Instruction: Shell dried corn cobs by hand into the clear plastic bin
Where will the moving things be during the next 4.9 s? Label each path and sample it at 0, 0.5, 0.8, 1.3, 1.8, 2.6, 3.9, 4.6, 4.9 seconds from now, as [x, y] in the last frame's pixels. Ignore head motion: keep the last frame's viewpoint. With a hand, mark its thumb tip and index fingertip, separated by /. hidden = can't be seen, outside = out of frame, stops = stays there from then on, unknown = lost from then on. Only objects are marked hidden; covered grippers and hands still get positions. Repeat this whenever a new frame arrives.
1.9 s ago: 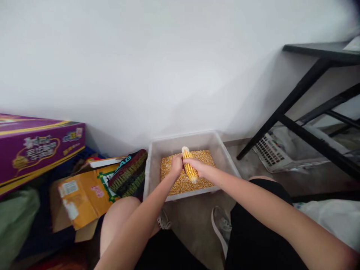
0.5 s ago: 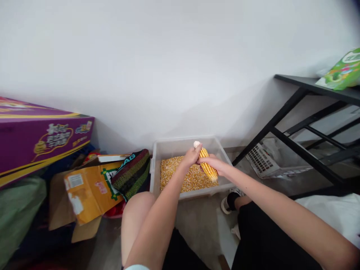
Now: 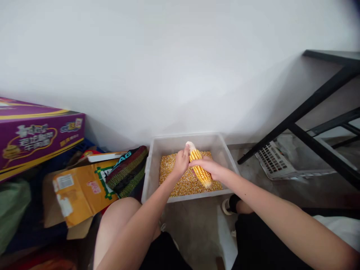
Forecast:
dried yellow corn cob: [198, 164] [195, 159] [192, 162] [191, 162] [194, 156] [191, 157] [192, 159] [197, 157] [201, 156]
left hand: [189, 145]/[190, 158] [184, 141]/[188, 148] [193, 145]/[189, 151] [187, 143]/[186, 152] [182, 136]/[187, 146] [193, 144]/[189, 149] [189, 140]/[187, 152] [190, 140]/[190, 146] [194, 149]/[192, 141]
right hand: [190, 165]/[191, 164] [188, 160]/[187, 157] [185, 164]/[187, 162] [185, 164]/[186, 162] [188, 159]/[187, 156] [184, 162]/[188, 156] [193, 168]/[193, 158] [197, 167]/[196, 157] [198, 165]/[198, 157]

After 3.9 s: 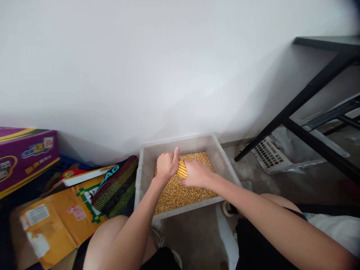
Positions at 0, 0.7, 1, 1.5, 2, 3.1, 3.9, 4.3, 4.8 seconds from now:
dried yellow corn cob: [183, 170] [189, 167] [193, 166] [194, 169] [192, 167] [191, 166] [189, 166] [188, 166] [192, 165]
left hand: [179, 150]/[179, 163] [179, 150]/[181, 156] [184, 160]/[183, 150] [182, 161]/[182, 152] [184, 162]/[183, 151] [186, 160]/[184, 157] [187, 159]/[184, 155] [185, 160]/[184, 158] [186, 162]/[189, 157]
right hand: [185, 180]/[185, 169] [190, 179]/[189, 167] [190, 177]/[190, 167] [191, 180]/[187, 169] [189, 177]/[189, 169] [190, 178]/[190, 168] [190, 176]/[190, 165] [190, 177]/[189, 166] [193, 176]/[192, 163]

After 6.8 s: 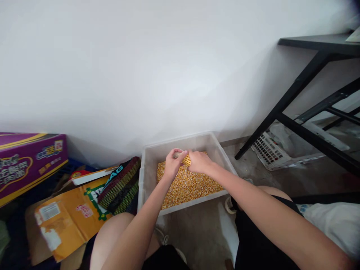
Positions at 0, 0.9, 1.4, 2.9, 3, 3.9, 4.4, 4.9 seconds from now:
left hand: [186, 153]/[183, 152] [187, 153]/[186, 153] [188, 157]/[187, 156] [183, 150]/[179, 143] [182, 150]/[178, 145] [187, 157]/[180, 147] stops
right hand: [190, 167]/[188, 156] [192, 168]/[190, 157] [195, 167]/[193, 159] [182, 153]/[182, 159] [181, 154]/[182, 162] unknown

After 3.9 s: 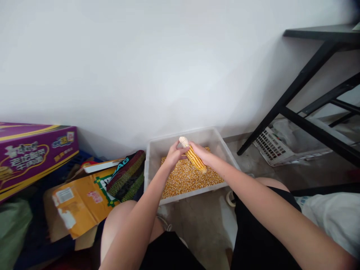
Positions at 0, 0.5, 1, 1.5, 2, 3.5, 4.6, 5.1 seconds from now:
dried yellow corn cob: [193, 155] [190, 156] [188, 155] [189, 155] [189, 156] [185, 156] [191, 152] [193, 158]
left hand: [190, 148]/[183, 139] [185, 144]/[183, 142] [185, 145]/[182, 142] [187, 146]/[184, 142] [186, 146]/[183, 142] [183, 149]/[183, 144] [188, 139]/[190, 140] [192, 146]/[191, 153]

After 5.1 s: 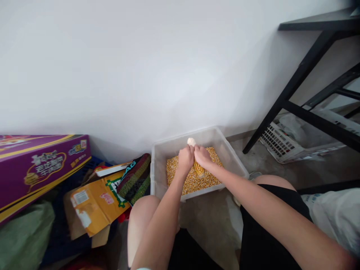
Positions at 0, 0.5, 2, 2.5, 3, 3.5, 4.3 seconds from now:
dried yellow corn cob: [196, 158] [194, 150] [183, 157] [184, 157] [184, 154] [182, 152] [184, 160]
left hand: [193, 147]/[193, 153] [192, 148]/[192, 144] [189, 166]/[188, 156] [190, 164]/[188, 155] [190, 166]/[184, 149] [190, 164]/[186, 151] [191, 170]/[191, 159]
right hand: [194, 144]/[192, 152] [198, 138]/[192, 144] [186, 150]/[191, 158] [188, 151]/[190, 155] [189, 148]/[192, 154] [183, 149]/[186, 149] [184, 153]/[186, 157]

